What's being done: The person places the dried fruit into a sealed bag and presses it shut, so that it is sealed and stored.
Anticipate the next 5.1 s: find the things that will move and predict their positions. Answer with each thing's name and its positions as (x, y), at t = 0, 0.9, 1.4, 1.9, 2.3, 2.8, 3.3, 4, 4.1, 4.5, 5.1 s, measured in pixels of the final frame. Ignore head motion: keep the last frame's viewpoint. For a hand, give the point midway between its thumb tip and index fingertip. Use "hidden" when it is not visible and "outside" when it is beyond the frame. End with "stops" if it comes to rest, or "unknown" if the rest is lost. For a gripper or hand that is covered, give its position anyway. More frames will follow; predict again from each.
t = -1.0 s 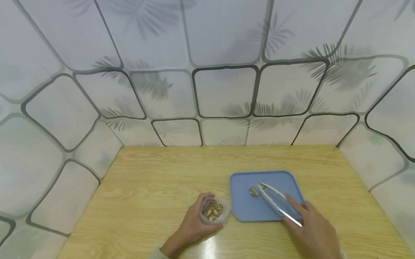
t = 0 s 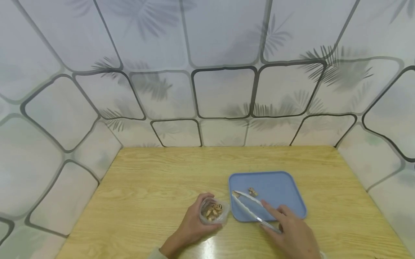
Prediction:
metal tongs with white tips: (259, 213) (238, 222) (234, 222) (251, 214) (263, 210) (269, 210) (275, 209) stops
tan dried fruit piece: (237, 195) (213, 208) hidden hidden hidden hidden hidden hidden hidden hidden hidden
right hand: (260, 214) (239, 224) (235, 224) (252, 217) (262, 213) (268, 212) (274, 211) stops

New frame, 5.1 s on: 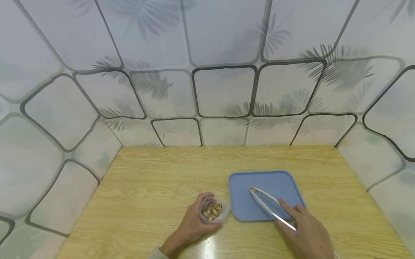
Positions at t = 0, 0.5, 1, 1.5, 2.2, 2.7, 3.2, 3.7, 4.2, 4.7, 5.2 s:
metal tongs with white tips: (276, 209) (269, 208) (257, 214) (244, 216) (236, 215) (249, 211) (257, 210) (268, 206) (272, 205) stops
small brown dried fruit piece: (251, 189) (243, 189) (230, 195) (216, 200) hidden hidden hidden hidden hidden hidden hidden
right hand: (275, 210) (269, 212) (258, 217) (246, 219) (239, 217) (249, 214) (257, 212) (266, 208) (270, 206) stops

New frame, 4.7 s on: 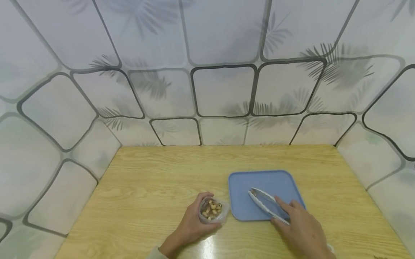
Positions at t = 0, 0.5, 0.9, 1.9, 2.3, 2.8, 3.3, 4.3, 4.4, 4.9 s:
metal tongs with white tips: (272, 206) (272, 205) (269, 206) (248, 210) (239, 211) (230, 216) (240, 214) (297, 197) (303, 196) (316, 196)
reddish-brown dried fruit piece: (254, 192) (253, 190) (248, 188) (225, 195) (215, 198) hidden hidden hidden hidden hidden
right hand: (273, 208) (272, 208) (268, 207) (248, 211) (241, 213) (233, 217) (241, 214) (296, 194) (302, 192) (317, 192)

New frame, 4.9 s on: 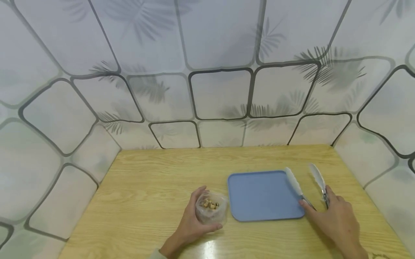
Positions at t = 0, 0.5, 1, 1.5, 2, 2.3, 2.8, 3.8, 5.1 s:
metal tongs with white tips: (314, 195) (320, 196) (318, 197) (323, 200) stops
clear zip bag of dried fruit: (211, 207) (212, 207) (212, 208) (212, 209) (212, 209) (212, 209) (212, 209) (212, 209) (222, 198)
left hand: (213, 205) (213, 205) (207, 199) (197, 181) (195, 179) (194, 179) (191, 179) (202, 195) (212, 211)
right hand: (315, 192) (321, 191) (318, 189) (285, 178) (269, 179) (268, 178) (269, 178) (240, 190) (239, 188)

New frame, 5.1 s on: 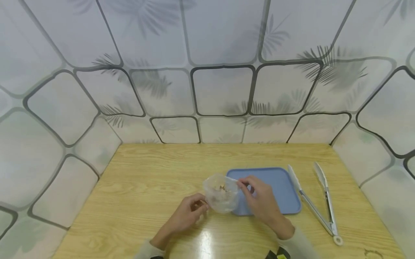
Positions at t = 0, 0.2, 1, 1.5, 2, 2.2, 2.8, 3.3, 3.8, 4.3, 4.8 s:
clear zip bag of dried fruit: (221, 194) (222, 192) (224, 195) (224, 194) (227, 191) (227, 193) (230, 196) (223, 188) stops
left hand: (210, 205) (210, 202) (208, 204) (206, 209) (212, 209) (215, 207) (213, 188) (205, 177) (201, 174) (204, 175) (208, 179)
right hand: (238, 184) (240, 184) (242, 188) (247, 175) (247, 172) (245, 174) (246, 179) (234, 204) (236, 205) (237, 203) (236, 201)

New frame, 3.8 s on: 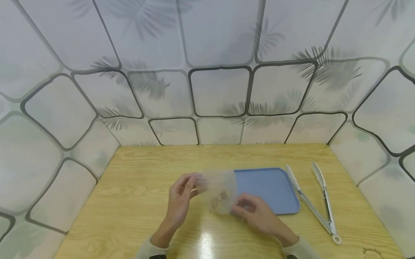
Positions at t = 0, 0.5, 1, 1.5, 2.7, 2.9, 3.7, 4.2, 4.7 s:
clear zip bag of dried fruit: (219, 192) (220, 192) (221, 194) (216, 192) (219, 195) (222, 197) (229, 200) (230, 203) (230, 212)
left hand: (198, 177) (201, 178) (205, 181) (192, 176) (198, 182) (203, 185) (210, 192) (215, 195) (220, 202)
right hand: (233, 208) (234, 206) (234, 205) (238, 210) (238, 202) (237, 190) (244, 189) (240, 196) (235, 200)

